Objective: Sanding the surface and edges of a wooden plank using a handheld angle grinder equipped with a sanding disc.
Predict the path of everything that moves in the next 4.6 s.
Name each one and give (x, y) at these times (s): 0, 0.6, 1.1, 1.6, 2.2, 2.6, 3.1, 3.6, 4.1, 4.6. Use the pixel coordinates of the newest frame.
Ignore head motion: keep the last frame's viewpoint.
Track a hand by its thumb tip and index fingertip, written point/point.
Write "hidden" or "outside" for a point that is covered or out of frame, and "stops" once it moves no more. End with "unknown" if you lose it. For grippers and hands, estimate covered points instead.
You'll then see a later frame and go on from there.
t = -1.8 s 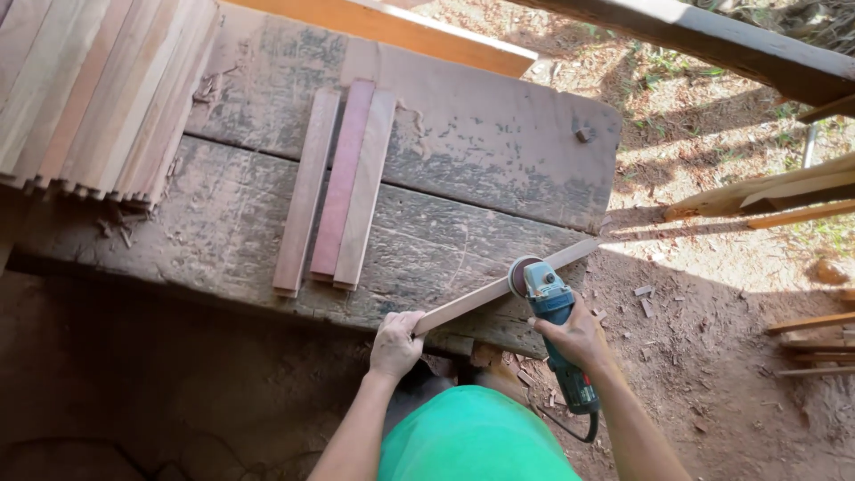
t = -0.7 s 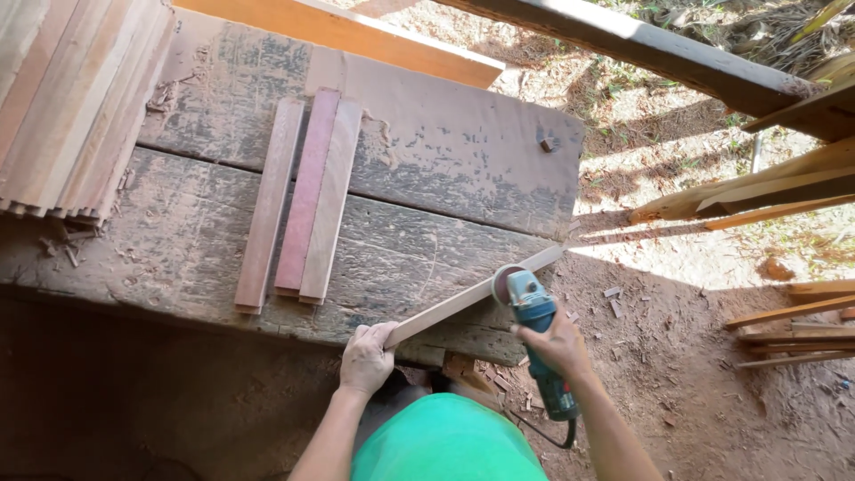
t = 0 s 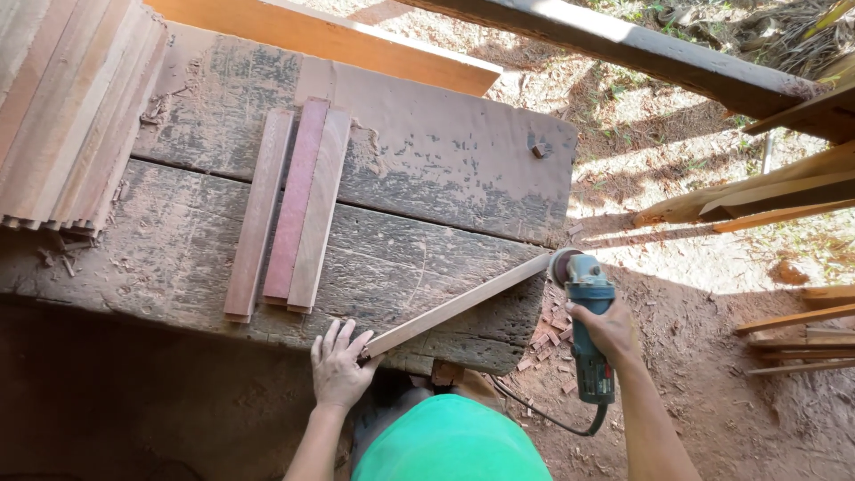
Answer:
blue angle grinder: (590, 325) (529, 339) (468, 364) (416, 379) (410, 387) (412, 392) (486, 362) (591, 354) (599, 376) (597, 361)
light brown wooden plank: (458, 305) (456, 307) (455, 305) (451, 299) (449, 299) (459, 300) (458, 303) (473, 298) (476, 274) (488, 293)
left hand: (384, 357)/(369, 333) (379, 356)/(372, 340) (380, 356)/(371, 338) (377, 352)/(373, 334) (375, 352)/(373, 333) (381, 354)/(376, 333) (381, 351)/(372, 334) (391, 347)/(386, 334) (406, 322)/(391, 297) (422, 345)/(415, 314)
right hand: (568, 309)/(586, 301) (492, 332)/(520, 312) (431, 364)/(466, 328) (384, 385)/(418, 338) (373, 398)/(409, 350) (378, 401)/(409, 353) (461, 362)/(485, 325) (572, 338)/(599, 323) (583, 359)/(603, 354) (579, 347)/(599, 334)

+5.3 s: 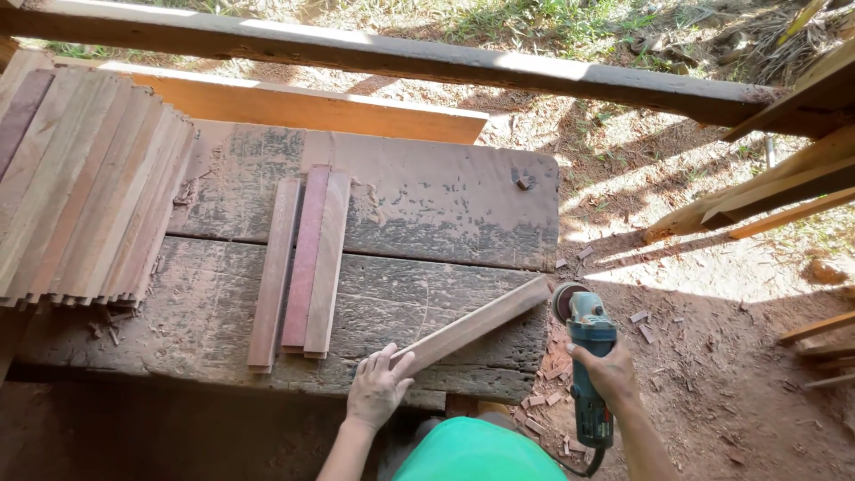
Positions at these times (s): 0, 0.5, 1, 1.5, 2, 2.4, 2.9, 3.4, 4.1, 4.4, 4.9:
blue angle grinder: (590, 362) (570, 338) (533, 343) (485, 366) (438, 393) (406, 406) (414, 413) (466, 374) (529, 351) (556, 342) (576, 339)
light brown wooden plank: (474, 325) (458, 328) (455, 326) (448, 327) (442, 325) (436, 327) (439, 331) (446, 329) (455, 332) (455, 333) (462, 326)
left hand: (408, 380)/(410, 353) (377, 389)/(372, 359) (376, 392)/(370, 361) (371, 396)/(363, 367) (369, 393)/(361, 367) (368, 395)/(359, 368) (367, 394)/(358, 368) (372, 390)/(358, 364) (374, 391)/(362, 367) (374, 391)/(363, 367) (389, 389)/(371, 351)
right hand: (570, 351)/(592, 337) (545, 327)/(569, 306) (510, 337)/(530, 316) (456, 364)/(481, 332) (410, 394)/(438, 355) (379, 412)/(408, 368) (384, 414)/(413, 372) (436, 371)/(464, 339) (509, 349)/(530, 317) (534, 335)/(555, 312) (553, 327)/(578, 310)

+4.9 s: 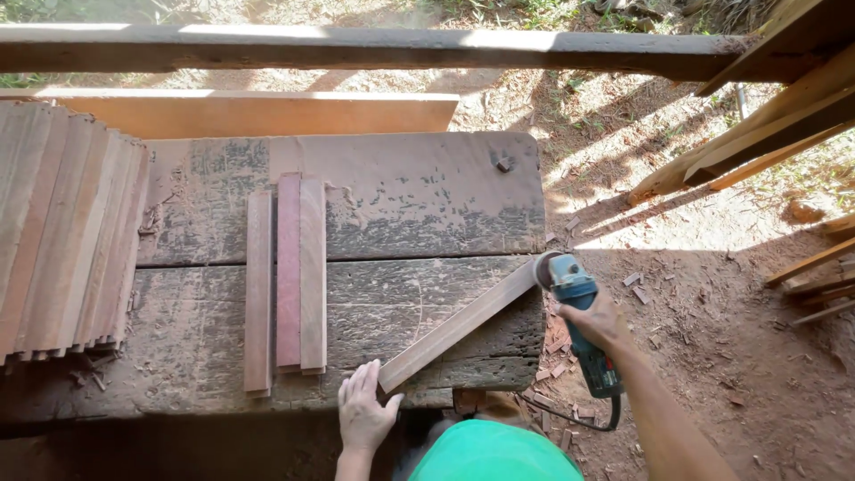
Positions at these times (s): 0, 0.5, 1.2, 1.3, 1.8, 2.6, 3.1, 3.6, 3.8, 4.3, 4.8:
blue angle grinder: (583, 321) (548, 331) (511, 351) (521, 343) (583, 309) (553, 340) (507, 361) (548, 334) (556, 327) (586, 316) (541, 338)
right hand: (558, 312)/(581, 291) (526, 327)/(550, 301) (495, 353)/(511, 316) (504, 346)/(518, 310) (563, 297)/(588, 280) (536, 336)/(556, 308) (499, 367)/(506, 327) (529, 330)/(546, 307) (540, 321)/(561, 290) (561, 301)/(586, 285) (505, 338)/(529, 312)

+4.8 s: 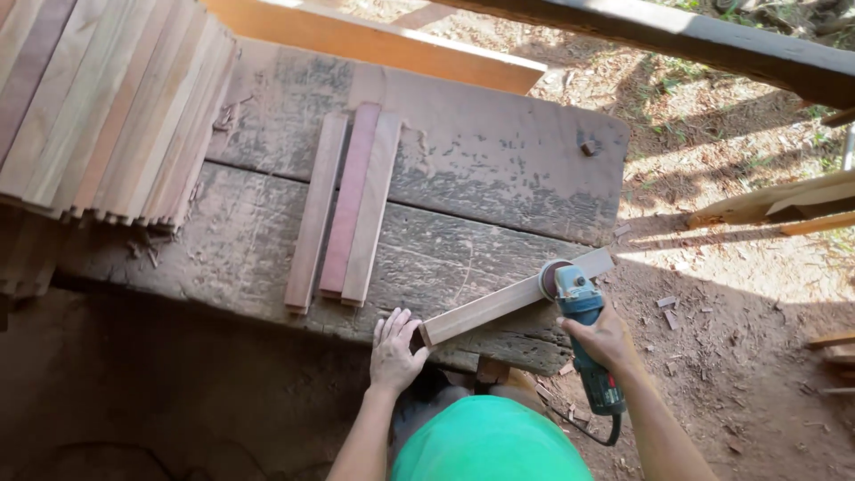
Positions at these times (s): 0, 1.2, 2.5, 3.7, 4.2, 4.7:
blue angle grinder: (585, 334) (484, 365) (488, 354) (529, 341) (569, 337) (502, 362)
right hand: (550, 324)/(578, 306) (457, 368)/(486, 334) (454, 356)/(483, 327) (496, 339)/(524, 313) (530, 329)/(563, 314) (475, 361)/(505, 329)

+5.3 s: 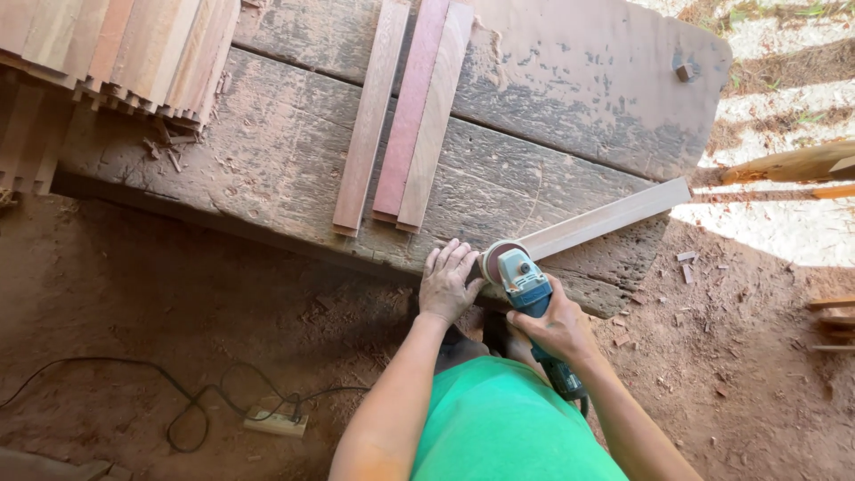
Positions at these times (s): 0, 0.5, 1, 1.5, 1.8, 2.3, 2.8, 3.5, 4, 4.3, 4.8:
blue angle grinder: (533, 317) (587, 305) (557, 307) (634, 282) (661, 277) (711, 263) (728, 316) (619, 300) (571, 303) (576, 305) (662, 291)
left hand: (484, 283)/(476, 251) (484, 281)/(477, 250) (485, 283)/(477, 251) (490, 279)/(483, 251) (489, 280)/(484, 252) (485, 277)/(480, 248) (509, 279)/(488, 252) (495, 265)/(491, 235) (489, 268)/(485, 238) stops
right hand: (507, 315)/(535, 279) (549, 295)/(580, 273) (528, 301)/(554, 267) (616, 274)/(642, 245) (644, 265)/(665, 249) (695, 244)/(715, 231) (725, 293)/(739, 288) (597, 317)/(614, 261) (549, 319)/(553, 258) (557, 318)/(560, 261) (644, 288)/(653, 254)

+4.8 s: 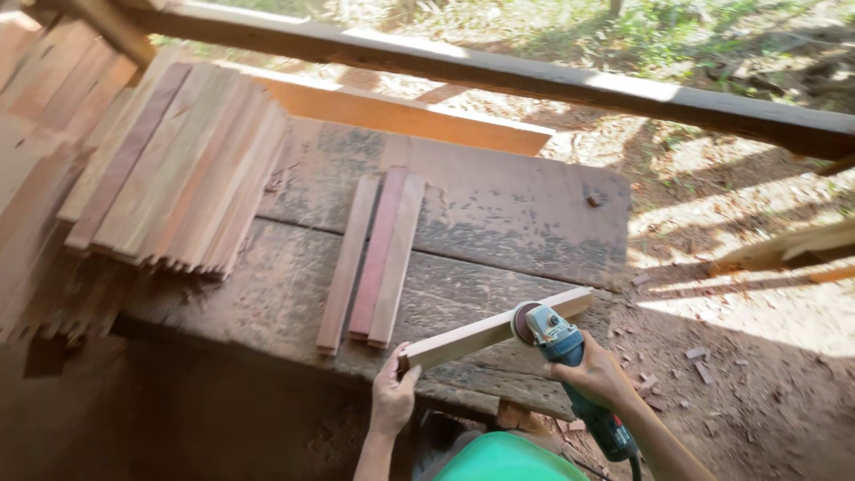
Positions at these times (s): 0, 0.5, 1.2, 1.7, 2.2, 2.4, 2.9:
blue angle grinder: (574, 374) (664, 356) (522, 391) (469, 398) (528, 383) (577, 365) (672, 352)
left hand: (416, 372)/(410, 345) (418, 373)/(412, 349) (398, 349)/(412, 349) (395, 349)/(406, 349) (394, 347)/(404, 353) (395, 352)/(408, 352) (403, 360)/(413, 360)
right hand: (552, 372)/(564, 341) (641, 336)/(658, 329) (500, 409)/(507, 358) (454, 416)/(453, 362) (514, 386)/(517, 343) (555, 366)/(563, 333) (649, 333)/(672, 329)

